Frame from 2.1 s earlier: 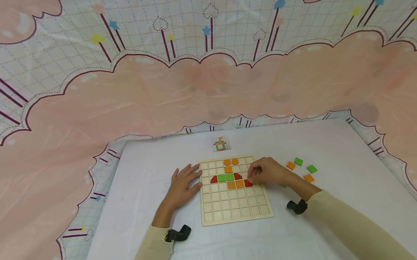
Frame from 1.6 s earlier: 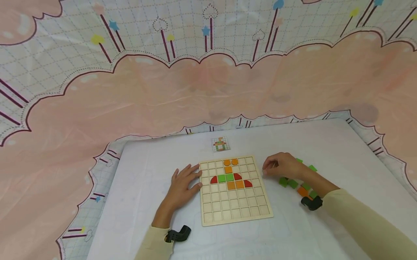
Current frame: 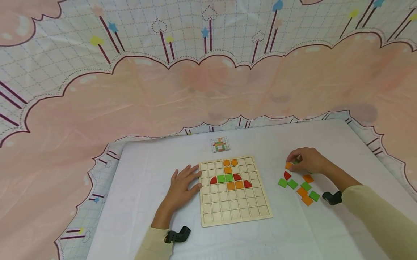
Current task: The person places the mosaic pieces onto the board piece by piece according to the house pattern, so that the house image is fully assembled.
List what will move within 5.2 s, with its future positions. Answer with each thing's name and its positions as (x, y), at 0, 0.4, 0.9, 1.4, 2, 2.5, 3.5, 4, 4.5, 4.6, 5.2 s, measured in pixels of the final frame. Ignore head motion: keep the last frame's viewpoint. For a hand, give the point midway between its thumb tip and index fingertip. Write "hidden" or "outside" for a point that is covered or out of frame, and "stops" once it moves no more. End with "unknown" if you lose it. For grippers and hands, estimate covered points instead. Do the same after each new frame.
orange square tile: (289, 166) (286, 165) (267, 167) (246, 173) (230, 181) (223, 186) stops
right hand: (283, 166) (280, 165) (262, 165) (241, 171) (224, 179) (217, 184) (218, 186) (224, 186) (236, 184) (240, 184) (258, 180)

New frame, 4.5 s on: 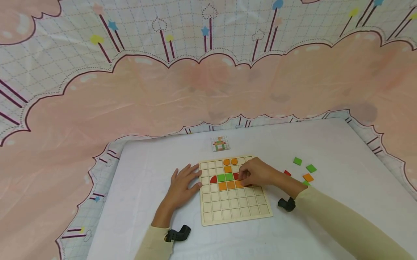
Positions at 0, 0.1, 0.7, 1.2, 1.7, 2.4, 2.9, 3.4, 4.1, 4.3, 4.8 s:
orange square tile: (308, 178) (308, 178) (308, 178) (308, 178) (308, 178) (308, 177) (307, 176) (301, 172) (264, 171) (254, 174) (231, 181)
right hand: (236, 183) (240, 183) (258, 179) (277, 174) (294, 173) (302, 177) (302, 177) (295, 173) (259, 170) (249, 172) (225, 179)

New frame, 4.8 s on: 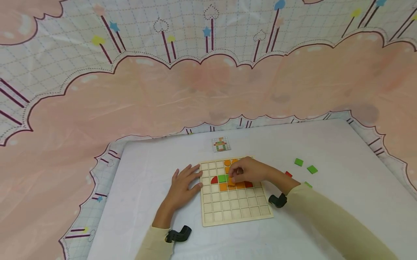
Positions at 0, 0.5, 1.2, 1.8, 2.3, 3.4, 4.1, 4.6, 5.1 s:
orange square tile: (232, 181) (218, 186) stops
red quarter-circle tile: (289, 174) (289, 174) (289, 174) (289, 174) (289, 174) (289, 174) (288, 176) (289, 176) (279, 172)
right hand: (226, 180) (212, 184) (209, 186) (213, 185) (224, 178) (265, 168) (281, 174) (283, 175) (275, 170)

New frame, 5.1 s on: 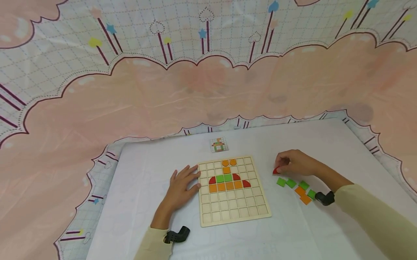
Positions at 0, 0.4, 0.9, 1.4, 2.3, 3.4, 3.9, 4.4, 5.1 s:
red quarter-circle tile: (276, 171) (245, 173) (217, 183) (206, 189) stops
right hand: (272, 170) (241, 172) (214, 181) (202, 187) (202, 188) (225, 187) (245, 180) (271, 170) (289, 164)

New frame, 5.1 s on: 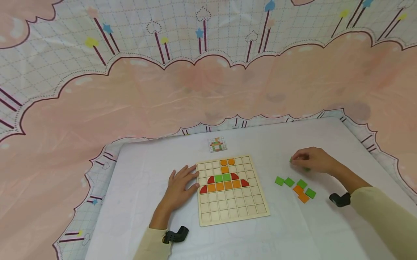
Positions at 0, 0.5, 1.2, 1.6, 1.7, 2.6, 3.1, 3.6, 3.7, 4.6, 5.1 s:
green square tile: (293, 160) (293, 160) (293, 161) (289, 162) (287, 162) (267, 170) (256, 177) (246, 185) (245, 187) (237, 193) (238, 193)
right hand: (287, 163) (289, 160) (288, 161) (285, 160) (284, 160) (263, 168) (251, 174) (242, 183) (240, 184) (234, 191) (235, 191)

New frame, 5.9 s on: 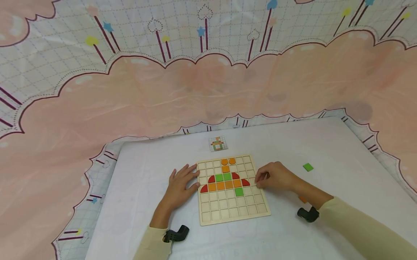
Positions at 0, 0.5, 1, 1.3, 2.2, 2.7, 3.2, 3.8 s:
green square tile: (308, 167) (308, 167) (308, 167) (307, 167) (300, 165) (273, 165) (246, 171) (220, 184)
right hand: (253, 184) (272, 172) (298, 164) (302, 165) (295, 164) (270, 164) (242, 169) (215, 182)

